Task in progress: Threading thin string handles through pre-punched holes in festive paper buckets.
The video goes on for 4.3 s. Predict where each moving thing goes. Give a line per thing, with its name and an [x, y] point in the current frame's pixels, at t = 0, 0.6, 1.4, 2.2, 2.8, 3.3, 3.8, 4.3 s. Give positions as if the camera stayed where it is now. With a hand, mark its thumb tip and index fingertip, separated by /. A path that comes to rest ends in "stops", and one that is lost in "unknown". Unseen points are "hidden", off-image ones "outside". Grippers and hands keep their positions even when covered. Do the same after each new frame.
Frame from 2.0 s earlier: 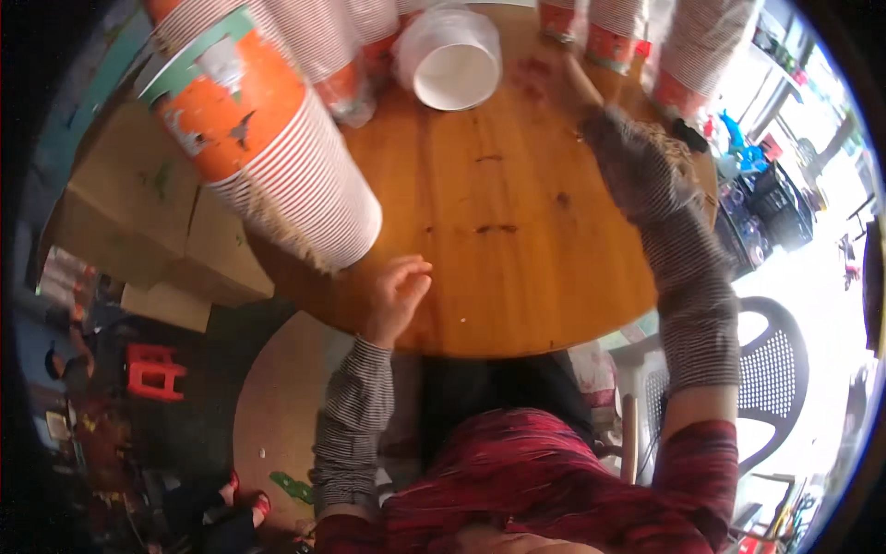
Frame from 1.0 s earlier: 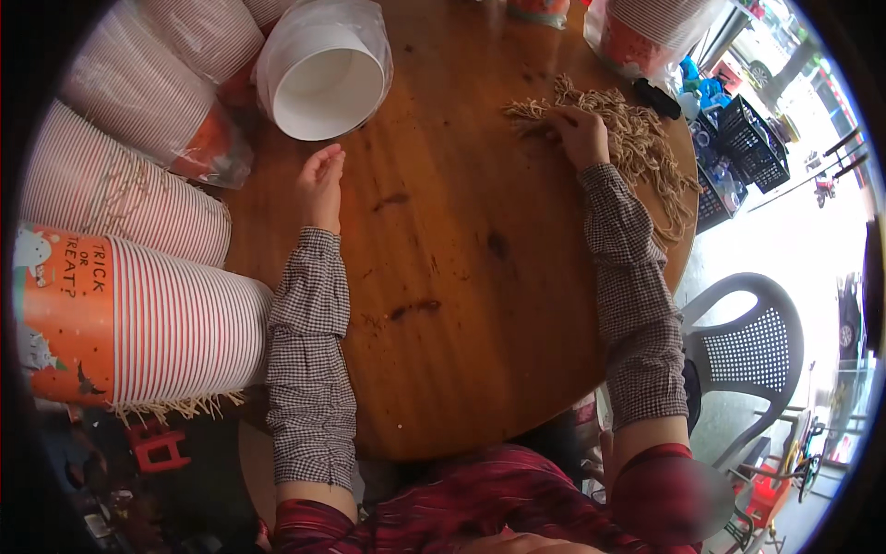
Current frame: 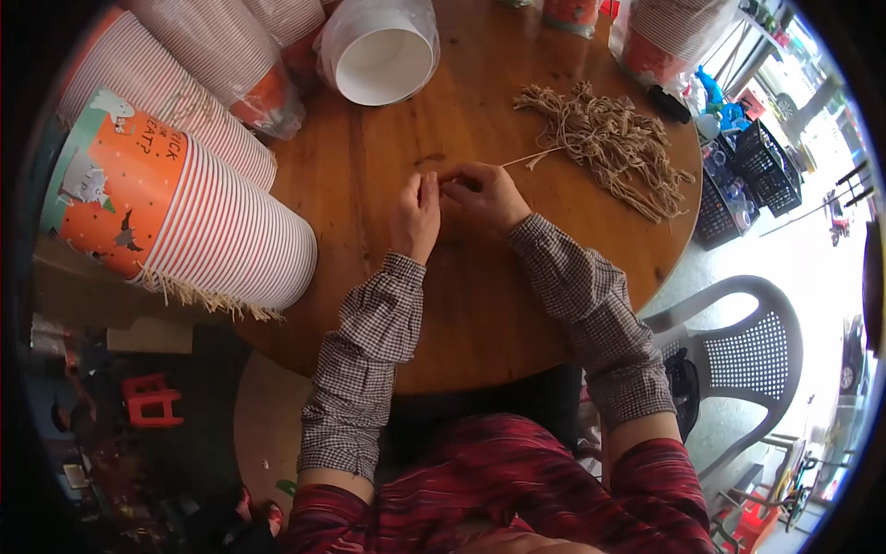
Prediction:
thin tan string: [515, 162] [496, 166] [520, 164] [482, 157] [464, 171] [522, 187] [544, 174] [541, 166]
left hand: [435, 171]/[431, 189] [436, 170]/[439, 176] [449, 182]/[445, 182] [415, 167]/[412, 172] [404, 168]/[405, 175] [414, 176]/[413, 177] [393, 263]/[395, 249] [598, 353]/[554, 290]
right hand: [448, 186]/[442, 178] [475, 176]/[479, 176] [468, 186]/[472, 183] [555, 133]/[561, 134] [489, 148]/[484, 138] [434, 186]/[437, 180] [565, 124]/[565, 119] [575, 114]/[578, 108]

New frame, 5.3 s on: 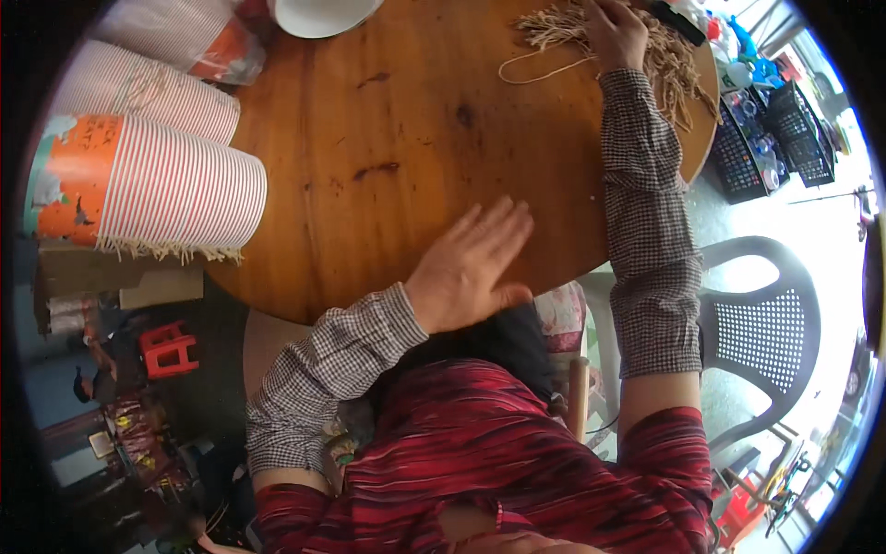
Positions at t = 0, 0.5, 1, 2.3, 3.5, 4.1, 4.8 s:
orange Halloween paper bucket: [325, 12] [325, 12] [325, 12] [337, 2] [336, 70] [332, 55] [341, 61]
thin tan string: hidden [575, 3] outside [541, 17] [482, 66] [463, 66] [449, 65]
left hand: [531, 283]/[519, 203] [599, 248]/[609, 185] [605, 141]/[592, 91] [290, 18]/[278, 24] [284, 120]/[269, 111] [337, 110]/[326, 90] [341, 127]/[340, 115]
right hand: outside/[585, 1] outside outside [493, 18]/[498, 23] [377, 79]/[373, 85] [370, 96]/[369, 96] [358, 117]/[360, 115]

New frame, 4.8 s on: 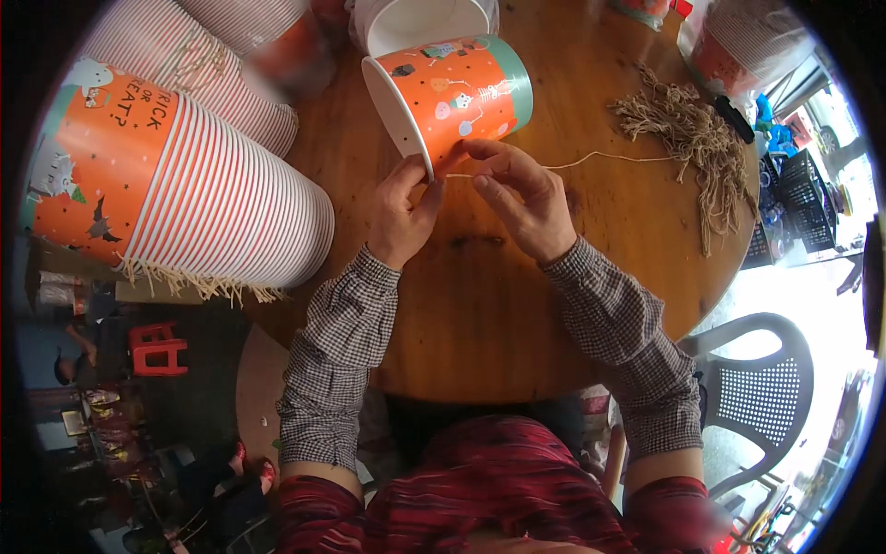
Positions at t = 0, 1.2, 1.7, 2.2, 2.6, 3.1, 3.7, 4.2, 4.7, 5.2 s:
orange Halloween paper bucket: [448, 102] [442, 97] [443, 100] [441, 105] [445, 104] [443, 108] [446, 111] [449, 107] [396, 141] [385, 166]
thin tan string: [588, 155] [583, 160] [564, 164] [561, 171] [563, 164] [578, 174] [577, 174] [575, 175] [570, 155] [581, 169]
left hand: [444, 180]/[444, 166] [421, 167]/[419, 149] [427, 168]/[423, 145] [433, 173]/[428, 147] [432, 172]/[429, 149] [444, 175]/[440, 155] [452, 178]/[446, 154] [456, 184]/[455, 168] [456, 191]/[457, 184] [460, 158]/[455, 157]
right hand: [483, 181]/[482, 179] [482, 184]/[482, 174] [469, 205]/[475, 199] [464, 207]/[471, 199] [470, 210]/[469, 197] [484, 171]/[481, 173] [482, 173]/[485, 167] [471, 183]/[475, 165] [470, 193]/[462, 166] [493, 179]/[496, 167]

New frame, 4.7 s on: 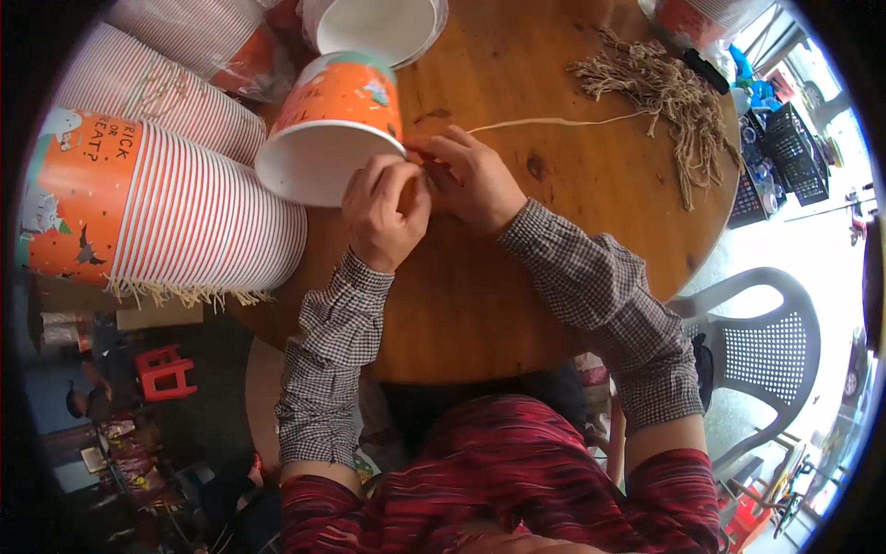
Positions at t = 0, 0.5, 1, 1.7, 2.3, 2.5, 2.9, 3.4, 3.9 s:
orange Halloween paper bucket: [334, 132] [334, 153] [328, 162] [344, 156] [340, 163] [340, 164] [353, 160] [329, 173] [364, 148]
thin tan string: [526, 122] [540, 135] [553, 135] [560, 138] [559, 143] [477, 155] [480, 143] [452, 135] [484, 137]
left hand: [415, 173]/[414, 166] [414, 140]/[411, 140] [449, 152]/[455, 135] [445, 150]/[447, 139] [455, 146]/[456, 138] [462, 144]/[465, 137] [470, 127]/[466, 119] [445, 130]/[445, 123] [450, 133]/[457, 131]
right hand: [430, 173]/[419, 148] [452, 157]/[455, 145] [453, 154]/[445, 138] [467, 129]/[458, 128] [463, 131]/[461, 133] [473, 124]/[480, 133] [480, 109]/[491, 123] [468, 143]/[468, 129] [493, 117]/[491, 105]

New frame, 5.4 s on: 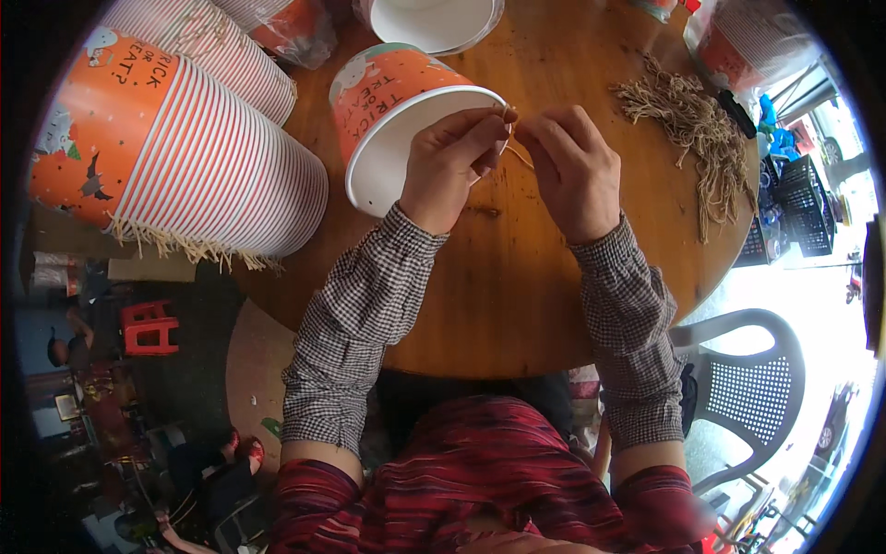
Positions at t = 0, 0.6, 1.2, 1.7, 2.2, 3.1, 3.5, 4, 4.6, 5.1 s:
orange Halloween paper bucket: [408, 125] [402, 129] [401, 129] [403, 128] [401, 129] [399, 117] [391, 118] [391, 116] [379, 120] [377, 120]
thin tan string: [518, 150] [515, 151] [501, 147] [506, 148] [512, 149] [496, 144] [506, 159] [499, 157] stops
left hand: [497, 119]/[512, 118] [505, 129]/[507, 125] [504, 124]/[505, 122] [502, 129]/[501, 119] [505, 140]/[506, 126] [484, 119]/[500, 120] [488, 118]/[499, 116] [495, 124]/[503, 129] [494, 134]/[496, 129] [488, 127]/[488, 120]

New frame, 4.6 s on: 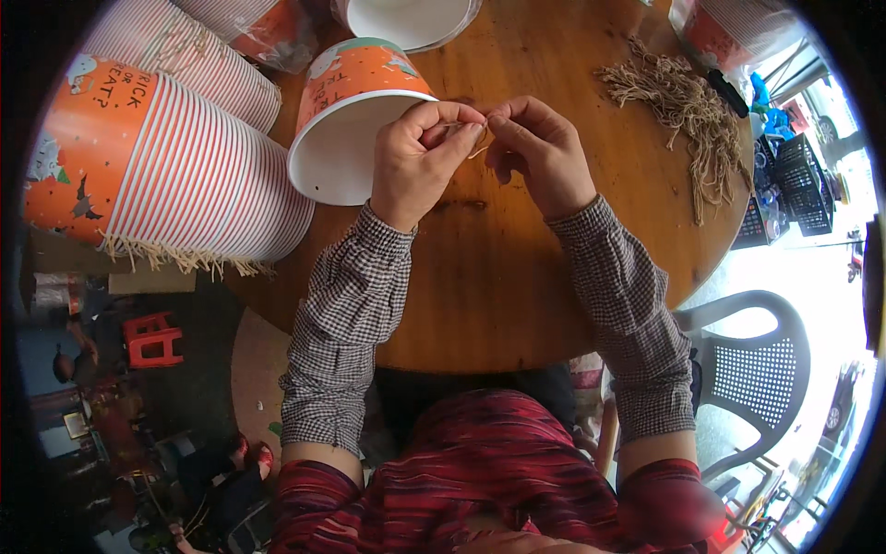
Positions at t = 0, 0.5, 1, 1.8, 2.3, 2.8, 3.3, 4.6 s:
orange Halloween paper bucket: [360, 120] [358, 120] [376, 115] [395, 114] [396, 124] [553, 101] [463, 225] [464, 207]
thin tan string: [480, 147] [481, 143] [495, 148] [487, 146] [522, 242] [535, 272] [448, 330] [371, 272]
left hand: [474, 126]/[476, 121] [468, 119]/[468, 112] [475, 134]/[480, 125] [490, 156]/[507, 156] [512, 164]/[519, 164] [496, 171]/[501, 172] [336, 207]/[327, 209] [548, 343]/[545, 336]
right hand: [500, 117]/[496, 121] [497, 120]/[494, 123] [513, 116]/[509, 121] [507, 160]/[507, 164] [529, 293]/[535, 295] [567, 360]/[569, 361] [776, 500]/[774, 471] [601, 339]/[575, 308]

